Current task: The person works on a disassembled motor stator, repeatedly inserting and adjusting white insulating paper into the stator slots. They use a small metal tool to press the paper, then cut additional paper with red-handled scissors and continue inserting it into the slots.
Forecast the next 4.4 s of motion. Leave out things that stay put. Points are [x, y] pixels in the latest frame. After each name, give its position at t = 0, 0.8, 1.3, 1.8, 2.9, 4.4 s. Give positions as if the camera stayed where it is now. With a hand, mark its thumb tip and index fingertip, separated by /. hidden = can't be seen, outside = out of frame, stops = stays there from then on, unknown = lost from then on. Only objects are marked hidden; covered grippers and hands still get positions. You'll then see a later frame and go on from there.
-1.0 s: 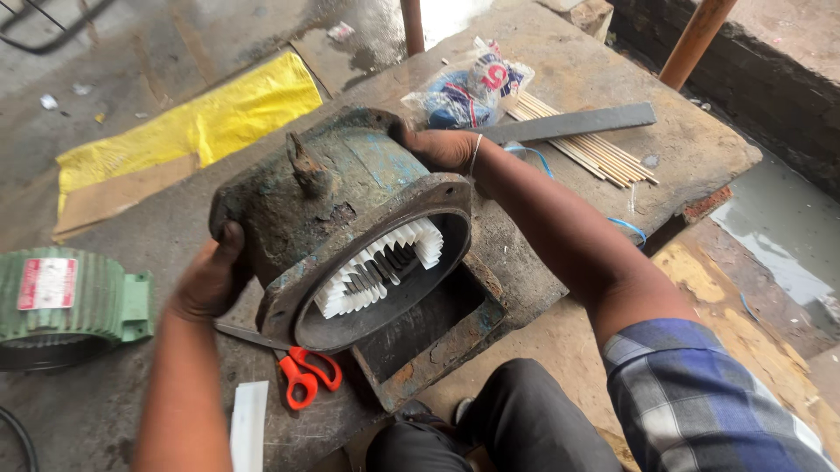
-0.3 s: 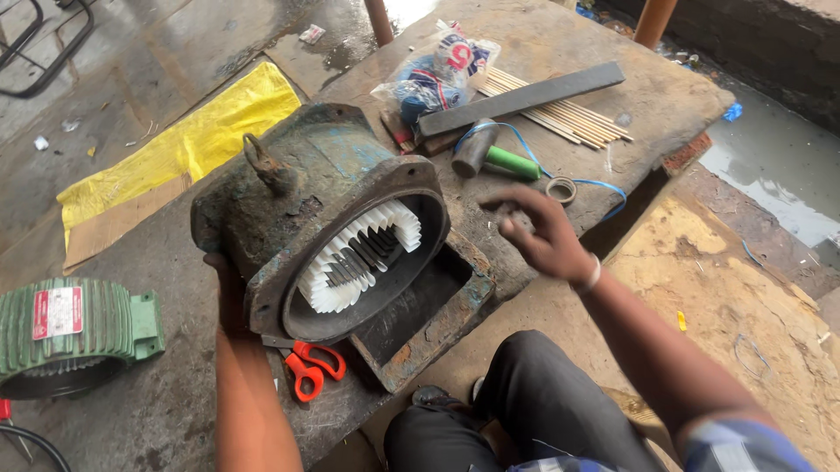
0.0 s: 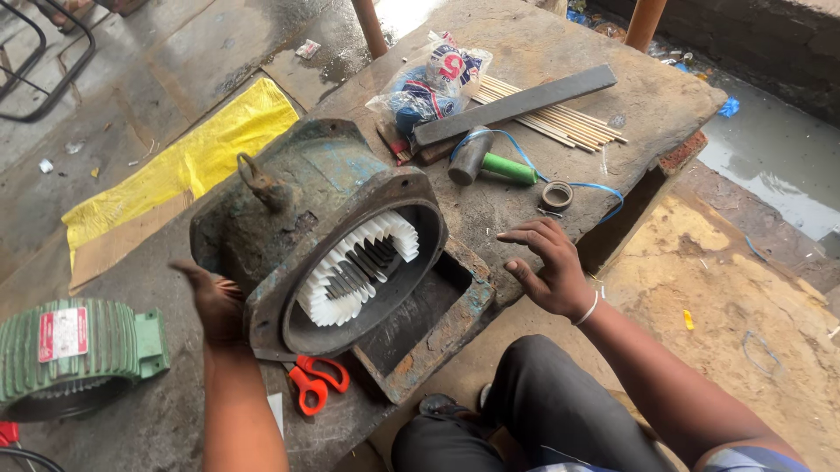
large rusty motor stator housing: [331, 246] [323, 254] [323, 253] [333, 236] [346, 206] [346, 206]
white insulating paper piece: [276, 417] [276, 417] [276, 417] [276, 417] [275, 417] [331, 408]
left hand: [193, 254]/[227, 225] [227, 233]/[254, 216] [167, 233]/[237, 213] [185, 175]/[242, 178] [289, 421]/[287, 403] [334, 400]/[338, 379]
right hand: [505, 264]/[504, 237] [504, 251]/[508, 229] [505, 250]/[509, 228] [499, 241]/[500, 227] [388, 254]/[401, 256] [406, 403]/[394, 380]

